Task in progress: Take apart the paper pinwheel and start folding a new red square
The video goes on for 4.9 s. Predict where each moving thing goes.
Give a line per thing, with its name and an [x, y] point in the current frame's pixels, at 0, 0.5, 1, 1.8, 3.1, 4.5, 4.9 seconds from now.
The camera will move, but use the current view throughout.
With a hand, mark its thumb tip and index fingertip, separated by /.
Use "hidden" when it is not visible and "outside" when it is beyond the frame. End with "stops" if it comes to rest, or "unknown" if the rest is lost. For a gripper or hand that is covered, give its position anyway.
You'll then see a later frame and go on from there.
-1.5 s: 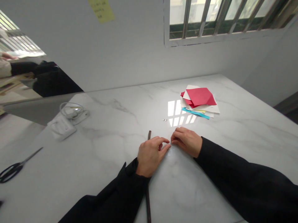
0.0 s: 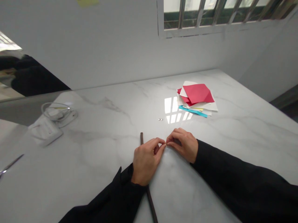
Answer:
small metal pin: [166, 144] [165, 144] [166, 144] [166, 143] [166, 144] [169, 143] [166, 137]
left hand: [164, 145]/[165, 147] [164, 144]/[166, 146] [164, 145]/[165, 147] [164, 144]/[165, 147] [164, 144]/[166, 150] [163, 144]/[168, 145] [163, 139]/[167, 140]
right hand: [168, 143]/[167, 144] [166, 141]/[167, 144] [166, 141]/[167, 146] [168, 141]/[168, 145] [171, 142]/[169, 147] [172, 139]/[170, 141] [169, 137]/[166, 139]

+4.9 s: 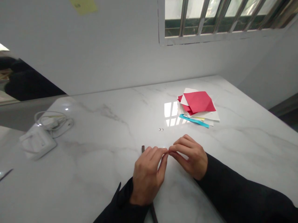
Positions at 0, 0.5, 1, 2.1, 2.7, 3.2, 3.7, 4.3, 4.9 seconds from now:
small metal pin: [168, 152] [168, 154] [168, 154] [168, 154] [171, 148] [178, 153] [178, 155] [178, 157] [177, 155]
left hand: [165, 154]/[168, 155] [165, 155]/[167, 160] [164, 154]/[167, 160] [165, 154]/[169, 158] [169, 149]/[171, 152] [175, 153]/[176, 149] [174, 154]/[176, 157] [174, 156]/[177, 159] [173, 155]/[177, 157]
right hand: [171, 152]/[168, 154] [170, 153]/[168, 157] [171, 152]/[169, 156] [174, 152]/[171, 155] [173, 149]/[172, 151] [176, 150]/[177, 154] [180, 153]/[178, 156] stops

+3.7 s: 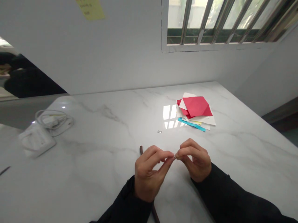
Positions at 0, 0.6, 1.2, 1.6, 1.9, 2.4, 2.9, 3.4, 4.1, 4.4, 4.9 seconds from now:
small metal pin: [175, 156] [176, 159] [175, 156] [173, 154] [172, 154] [168, 154] stops
left hand: [172, 156]/[174, 158] [172, 157]/[175, 160] [171, 156]/[174, 158] [170, 155]/[173, 157] [168, 154]/[171, 158] [165, 155]/[167, 157] [164, 154]/[166, 157] [163, 154]/[165, 158] stops
right hand: [178, 155]/[176, 158] [177, 156]/[175, 158] [178, 155]/[176, 157] [178, 152]/[173, 156] [176, 153]/[173, 156] [170, 154]/[169, 156] [168, 154]/[168, 156] [169, 154]/[169, 157] stops

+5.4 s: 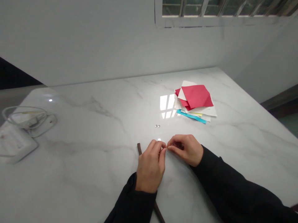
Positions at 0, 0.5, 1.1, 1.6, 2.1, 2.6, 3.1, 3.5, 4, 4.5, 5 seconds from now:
small metal pin: [167, 147] [169, 148] [171, 150] [171, 151] [175, 154] [179, 161] [173, 157] [172, 151] stops
left hand: [163, 148]/[167, 152] [166, 146]/[169, 150] [172, 151]/[173, 148] [172, 152]/[172, 153] [175, 157]/[174, 158] [179, 163]/[182, 165] [175, 159]/[176, 158] [170, 154]/[171, 155] [170, 155]/[173, 161] [170, 154]/[171, 144] [173, 152]/[168, 138]
right hand: [170, 148]/[168, 149] [168, 148]/[165, 147] [169, 151]/[167, 150] [170, 152]/[169, 151] [174, 155]/[171, 156] [178, 162]/[173, 165] [171, 158]/[171, 160] [176, 150]/[173, 152] [174, 155]/[173, 154] [176, 150]/[173, 153] [176, 152]/[173, 155]

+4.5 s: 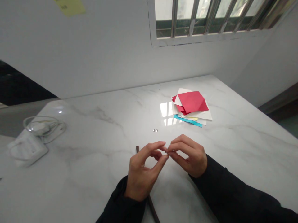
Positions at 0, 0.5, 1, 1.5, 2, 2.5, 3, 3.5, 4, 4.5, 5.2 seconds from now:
left hand: [166, 155]/[165, 145] [167, 153]/[163, 140] [169, 156]/[164, 141] [167, 157]/[163, 136] [169, 157]/[159, 131] [162, 151]/[166, 151] [163, 151]/[166, 153] [163, 150]/[165, 152] [162, 152]/[164, 154] stops

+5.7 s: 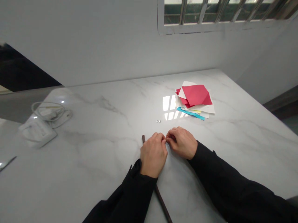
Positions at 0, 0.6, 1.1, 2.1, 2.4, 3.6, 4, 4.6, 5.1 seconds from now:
small metal pin: [166, 139] [166, 134] [169, 138] [169, 135] [168, 134] [165, 120] [160, 120] stops
red paper square: [195, 95] [195, 95] [195, 95] [195, 95] [195, 95] [195, 95] [195, 95] [194, 95] [186, 93]
left hand: [163, 140]/[165, 143] [166, 137]/[164, 133] [171, 138]/[169, 135] [168, 133]/[167, 129] [161, 128]/[154, 117] unknown
right hand: [168, 138]/[168, 141] [169, 135]/[168, 137] [169, 135]/[169, 137] [166, 132]/[166, 130] [167, 127]/[167, 128] [167, 115]/[165, 116] [163, 116]/[160, 117] [187, 100]/[192, 91] [194, 97]/[189, 94]

